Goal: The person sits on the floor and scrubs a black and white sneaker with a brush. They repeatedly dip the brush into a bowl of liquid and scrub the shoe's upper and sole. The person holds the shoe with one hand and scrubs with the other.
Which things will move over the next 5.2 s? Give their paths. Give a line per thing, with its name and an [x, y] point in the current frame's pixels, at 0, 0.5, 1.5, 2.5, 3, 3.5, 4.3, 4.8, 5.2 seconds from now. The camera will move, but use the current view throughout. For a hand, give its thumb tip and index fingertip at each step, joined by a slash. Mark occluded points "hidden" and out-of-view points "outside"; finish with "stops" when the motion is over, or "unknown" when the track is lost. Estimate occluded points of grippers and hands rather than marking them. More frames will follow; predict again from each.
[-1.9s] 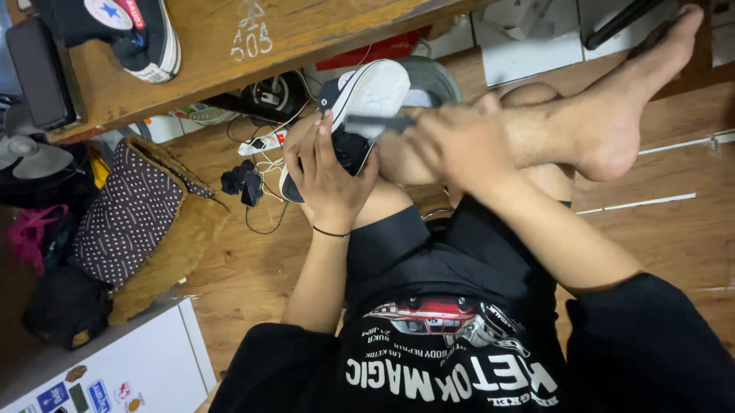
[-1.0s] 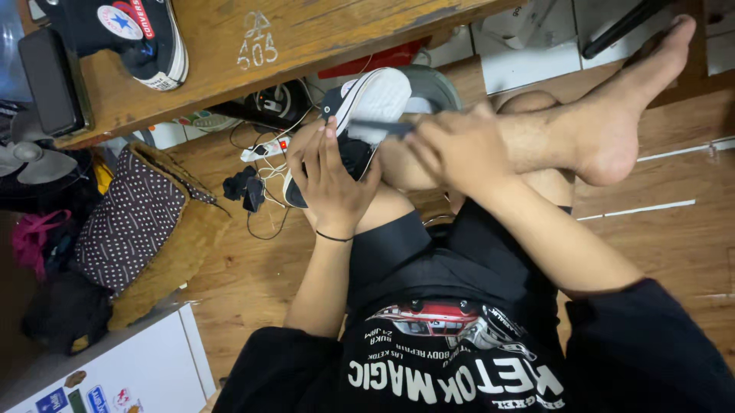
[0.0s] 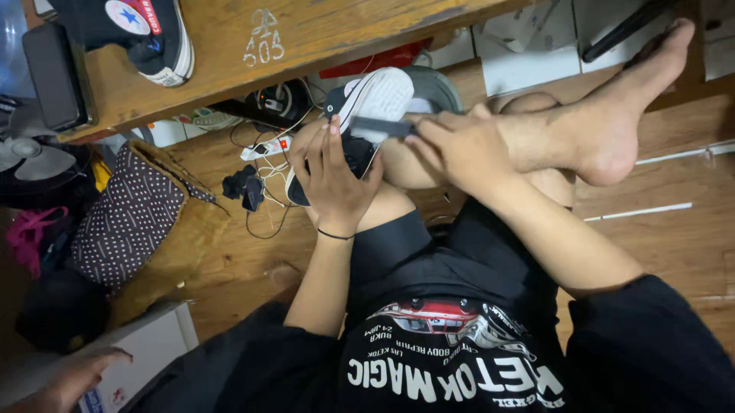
black scrubbing brush: [401, 128] [408, 121] [407, 115] [402, 102] [422, 91] [434, 93] outside outside outside
left hand: [378, 146]/[333, 123] [376, 148]/[333, 124] [377, 149]/[333, 132] [375, 149]/[331, 121] [375, 147]/[327, 130] [374, 147]/[325, 131] [376, 146]/[343, 136] [374, 143]/[343, 125] [377, 139]/[346, 117]
right hand: [409, 137]/[418, 132] [419, 130]/[432, 128] [420, 115]/[419, 104] [425, 102]/[415, 89] [430, 94]/[440, 84] [443, 94]/[452, 80] outside outside outside

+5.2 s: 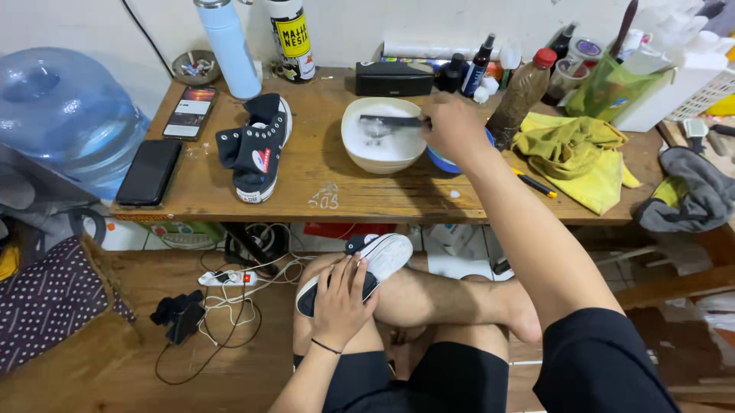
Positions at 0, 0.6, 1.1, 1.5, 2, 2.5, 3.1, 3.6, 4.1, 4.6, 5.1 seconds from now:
black scrubbing brush: [404, 122] [423, 130] [448, 120] [475, 146] [476, 144] [471, 202] [409, 261] [417, 254] [417, 260] [414, 263] [409, 261]
right hand: [431, 123]/[424, 120] [449, 142]/[449, 132] [471, 145]/[473, 135] [495, 160]/[498, 163] [491, 159]/[495, 160] [476, 208]/[480, 198] [406, 261]/[422, 268] [415, 255]/[434, 262] [418, 259]/[430, 271] [414, 263]/[430, 272] [412, 263]/[423, 267]

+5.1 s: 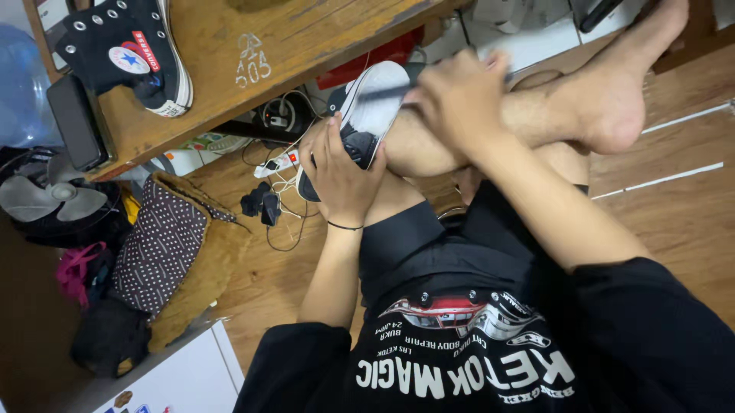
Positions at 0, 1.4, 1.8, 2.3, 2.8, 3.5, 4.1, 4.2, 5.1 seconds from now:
black scrubbing brush: [408, 89] [402, 119] [435, 60] [415, 113] [407, 101] [415, 69] [403, 94] [401, 102] [446, 41]
left hand: [379, 139]/[333, 121] [378, 141]/[334, 116] [378, 140]/[330, 120] [378, 140]/[335, 116] [377, 139]/[334, 116] [377, 135]/[330, 112] [377, 137]/[327, 116] [377, 140]/[328, 119] [375, 144]/[316, 121]
right hand: [413, 90]/[431, 90] [395, 127]/[414, 117] [431, 63]/[461, 65] [418, 116]/[429, 110] [403, 104]/[422, 96] [423, 75]/[435, 73] [408, 102]/[417, 104] [400, 111]/[410, 111] [438, 49]/[453, 43]

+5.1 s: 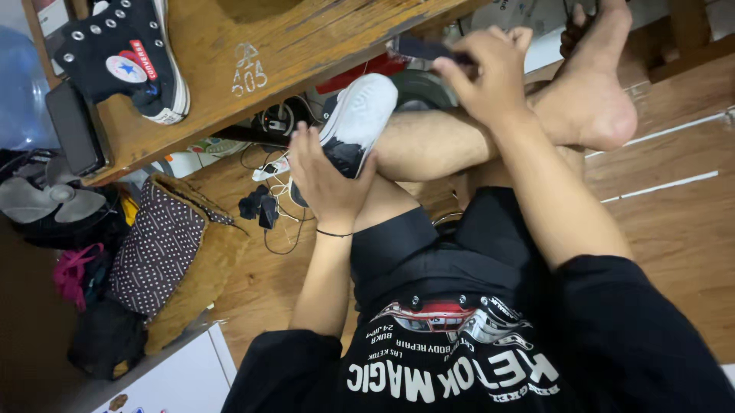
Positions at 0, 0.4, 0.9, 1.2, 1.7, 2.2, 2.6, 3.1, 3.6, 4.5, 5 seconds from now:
black and white high-top sneaker: [348, 132] [348, 135] [359, 137] [363, 132] [389, 121] [422, 143] [433, 138] [425, 137] [416, 140] [392, 248] [399, 231]
black scrubbing brush: [442, 53] [435, 93] [422, 97] [409, 123] [482, 147] [530, 146] [535, 137] [519, 130] [532, 123] [511, 156] [531, 199]
left hand: [372, 152]/[313, 128] [370, 155]/[324, 133] [377, 157]/[329, 137] [381, 151]/[335, 129] [389, 156]/[360, 114] [429, 169]/[398, 126] [450, 171]/[408, 115] [445, 165]/[399, 120] [426, 174]/[379, 132] [380, 290]/[375, 211] [406, 269]/[370, 207]
right hand: [434, 61]/[449, 55] [429, 98]/[443, 86] [421, 99]/[435, 91] [401, 130]/[414, 122] [479, 143]/[509, 151] [534, 149]/[564, 146] [539, 150]/[560, 139] [515, 138]/[539, 129] [542, 120]/[549, 125] [502, 155]/[544, 142] [526, 194]/[548, 185]

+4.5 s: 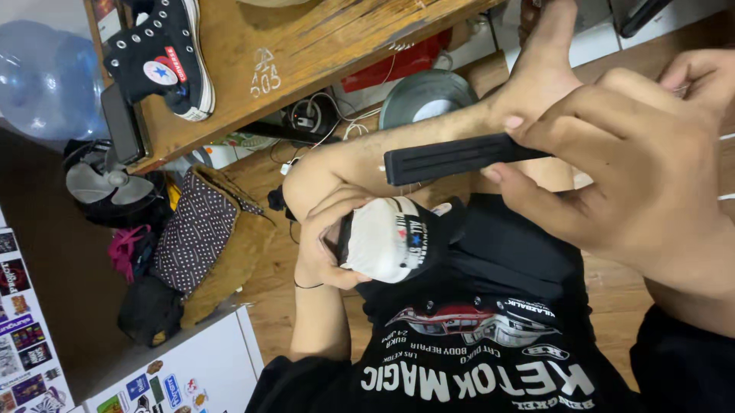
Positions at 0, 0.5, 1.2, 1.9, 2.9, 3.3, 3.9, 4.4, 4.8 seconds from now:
black and white high-top sneaker: [385, 239] [390, 223] [367, 184] [366, 168] [356, 178] [353, 171] [353, 172] [345, 168] [345, 172]
black scrubbing brush: [494, 151] [511, 195] [450, 144] [459, 110] [446, 116] [428, 142] [431, 128] [425, 145] [432, 117]
left hand: [370, 278]/[371, 203] [396, 259]/[363, 198] [392, 212]/[343, 176] [388, 191]/[338, 165] [379, 195]/[329, 171] [379, 189]/[327, 166] [382, 192]/[327, 168] [370, 188]/[316, 163] [371, 190]/[315, 165]
right hand: [484, 150]/[528, 138] [507, 190]/[529, 182] [453, 139]/[475, 138] [464, 102]/[484, 109] [451, 108]/[464, 107] [439, 139]/[433, 139] [447, 115]/[449, 146] [445, 146]/[448, 155] [443, 109]/[450, 111]

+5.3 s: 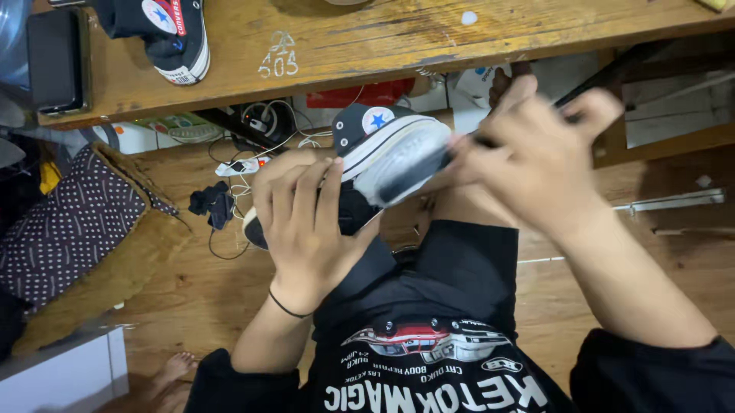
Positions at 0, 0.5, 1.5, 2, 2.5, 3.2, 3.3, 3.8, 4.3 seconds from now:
black and white high-top sneaker: [358, 174] [352, 170] [352, 158] [351, 160] [353, 160] [363, 162] [368, 166] [396, 179] [421, 196]
black scrubbing brush: [442, 158] [419, 169] outside outside outside outside outside [494, 16] [561, 59]
left hand: [380, 199]/[338, 165] [371, 198]/[330, 162] [370, 194]/[324, 150] [366, 196]/[320, 150] [370, 200]/[321, 150] [379, 203]/[332, 151] [382, 207]/[340, 152] [404, 221]/[360, 166] [433, 244]/[394, 188]
right hand: [440, 142]/[469, 170] [419, 152]/[415, 154] outside outside outside outside outside [528, 31]/outside [452, 227]/[453, 180]

